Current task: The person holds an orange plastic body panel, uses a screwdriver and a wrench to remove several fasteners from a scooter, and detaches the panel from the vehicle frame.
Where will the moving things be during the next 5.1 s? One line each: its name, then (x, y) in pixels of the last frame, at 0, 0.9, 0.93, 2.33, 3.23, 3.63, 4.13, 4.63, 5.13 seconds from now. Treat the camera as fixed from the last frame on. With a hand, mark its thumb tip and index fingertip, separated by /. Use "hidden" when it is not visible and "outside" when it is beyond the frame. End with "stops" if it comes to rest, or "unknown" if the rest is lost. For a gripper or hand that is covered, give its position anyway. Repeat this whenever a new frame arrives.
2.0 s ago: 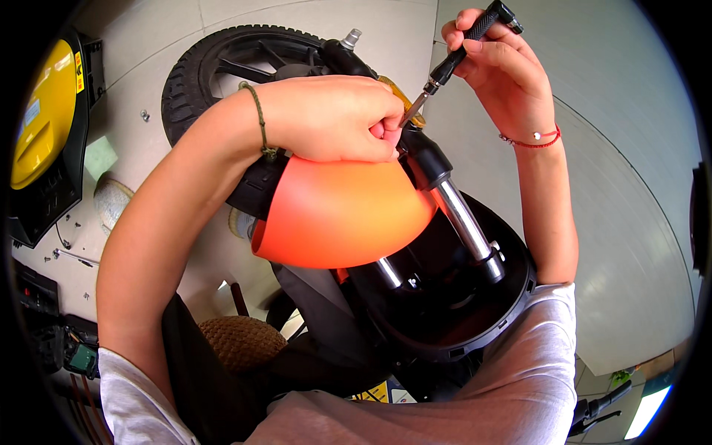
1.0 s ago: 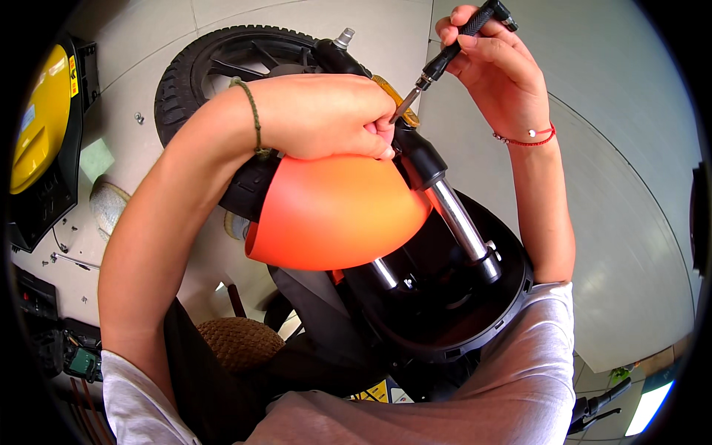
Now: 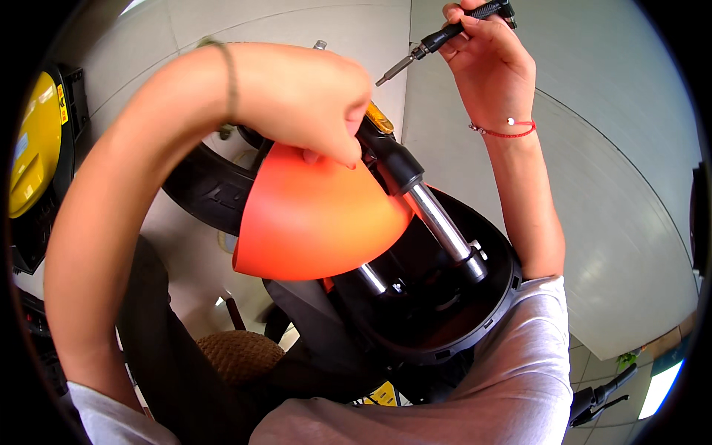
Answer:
black L-shaped socket screwdriver: (447, 34) (381, 65) (381, 65) (388, 73) (382, 78) (373, 69) (381, 69) (374, 69) (380, 71)
left hand: (328, 137)/(318, 131) (376, 30)/(393, 33) (376, 29)/(394, 33) (446, 14)/(421, 42) (466, 45)/(411, 55) (453, 17)/(401, 38) (450, 8)/(404, 47) (446, 17)/(409, 40) (421, 30)/(401, 42)
right hand: (473, 21)/(464, 9) (400, 41)/(369, 48) (400, 41)/(368, 47) (387, 67)/(362, 86) (383, 69)/(355, 91) (359, 63)/(349, 81) (363, 66)/(352, 89) (367, 60)/(342, 81) (361, 76)/(361, 71)

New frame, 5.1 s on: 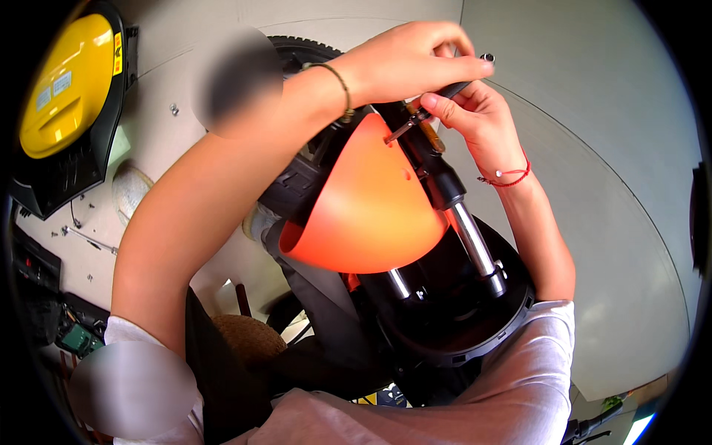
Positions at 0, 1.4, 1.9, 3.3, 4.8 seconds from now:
left hand: (486, 67)/(464, 73) (476, 77)/(467, 88) (475, 89)/(445, 74) (472, 74)/(467, 78) (407, 99)/(382, 111)
right hand: (426, 96)/(424, 91) (427, 99)/(421, 86) (425, 100)/(424, 91) (428, 101)/(413, 96) (442, 91)/(433, 77)

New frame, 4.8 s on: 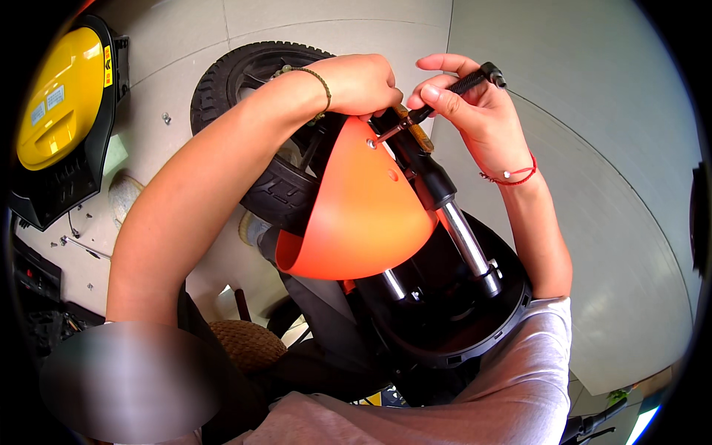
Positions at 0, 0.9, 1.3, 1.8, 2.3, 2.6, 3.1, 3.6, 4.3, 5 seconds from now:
black L-shaped socket screwdriver: (442, 98) (435, 97) (430, 88) (429, 89) (429, 91) (429, 89) (432, 89) (429, 85) (432, 89) (450, 66)
left hand: (395, 99)/(370, 112) (379, 117)/(365, 121) (366, 133)/(363, 132) (362, 132)/(358, 134) (361, 131)/(360, 131) (358, 133)/(357, 130) (363, 131)/(355, 131) (365, 122)/(354, 131) (362, 127)/(348, 132) (373, 135)/(358, 123)
right hand: (428, 88)/(418, 75) (442, 94)/(426, 72) (436, 88)/(428, 59) (442, 81)/(430, 54) (439, 85)/(425, 53) (441, 80)/(433, 48) (442, 84)/(434, 59) (443, 78)/(426, 55) (440, 79)/(426, 58) (489, 57)/(475, 31)

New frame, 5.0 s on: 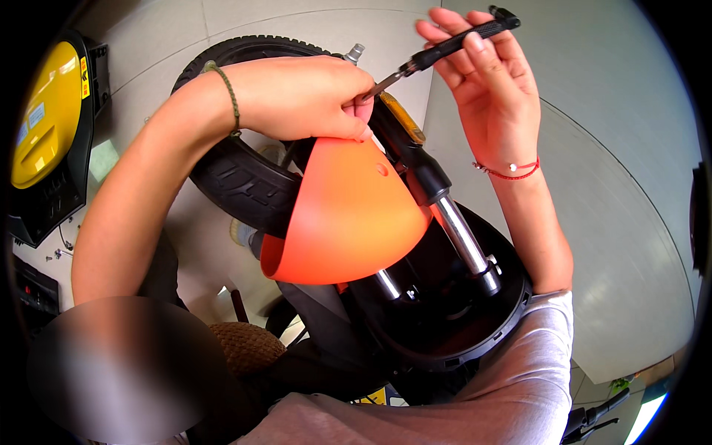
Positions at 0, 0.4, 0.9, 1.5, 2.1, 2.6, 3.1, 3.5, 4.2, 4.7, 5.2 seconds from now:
black L-shaped socket screwdriver: (439, 51) (442, 58) (446, 67) (439, 73) (459, 94) (466, 99) (491, 114) (499, 104) (456, 101) (467, 94) (79, 131)
orange plastic fender: (348, 211) (348, 211) (348, 211) (348, 211) (348, 211) (363, 233) (349, 291) (189, 349) (172, 208) (159, 209) (159, 209)
small silver bolt: hidden hidden hidden (147, 136) (135, 153) (135, 153) (135, 153) (135, 153) (135, 153) hidden hidden
left hand: (359, 128)/(343, 117) (154, 81)/(177, 70) (148, 146)/(151, 141) (146, 142)/(141, 132) (245, 319)/(251, 275) (317, 293)/(309, 303) (293, 354)/(268, 349) (151, 399)/(153, 400) (153, 199)/(154, 213) (117, 203)/(113, 186) outside
right hand: (482, 40)/(465, 13) (483, 46)/(464, 25) (477, 52)/(460, 32) (471, 57)/(452, 38) (464, 50)/(442, 44) (441, 62)/(423, 66) (463, 71)/(440, 72) (471, 53)/(445, 51) (422, 55)/(401, 58) (424, 50)/(409, 58) (50, 131)/(87, 146)

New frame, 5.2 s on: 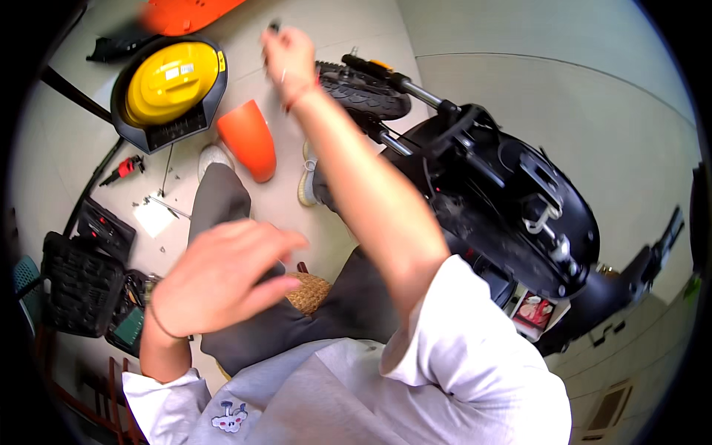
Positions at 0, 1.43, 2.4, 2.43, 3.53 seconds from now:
black L-shaped socket screwdriver: (274, 40) (498, 315) hidden hidden (562, 275)
black scooter handlebar assembly: (629, 278) (563, 314) (576, 343) (580, 332) (577, 123)
left hand: (289, 281)/(293, 247) (276, 285)/(276, 272) (483, 436)/(501, 425) (488, 443)/(508, 433) unknown
right hand: (266, 35)/(269, 49) (515, 313)/(518, 306) (508, 389)/(508, 368) (509, 393)/(510, 373) (575, 276)/(573, 258)

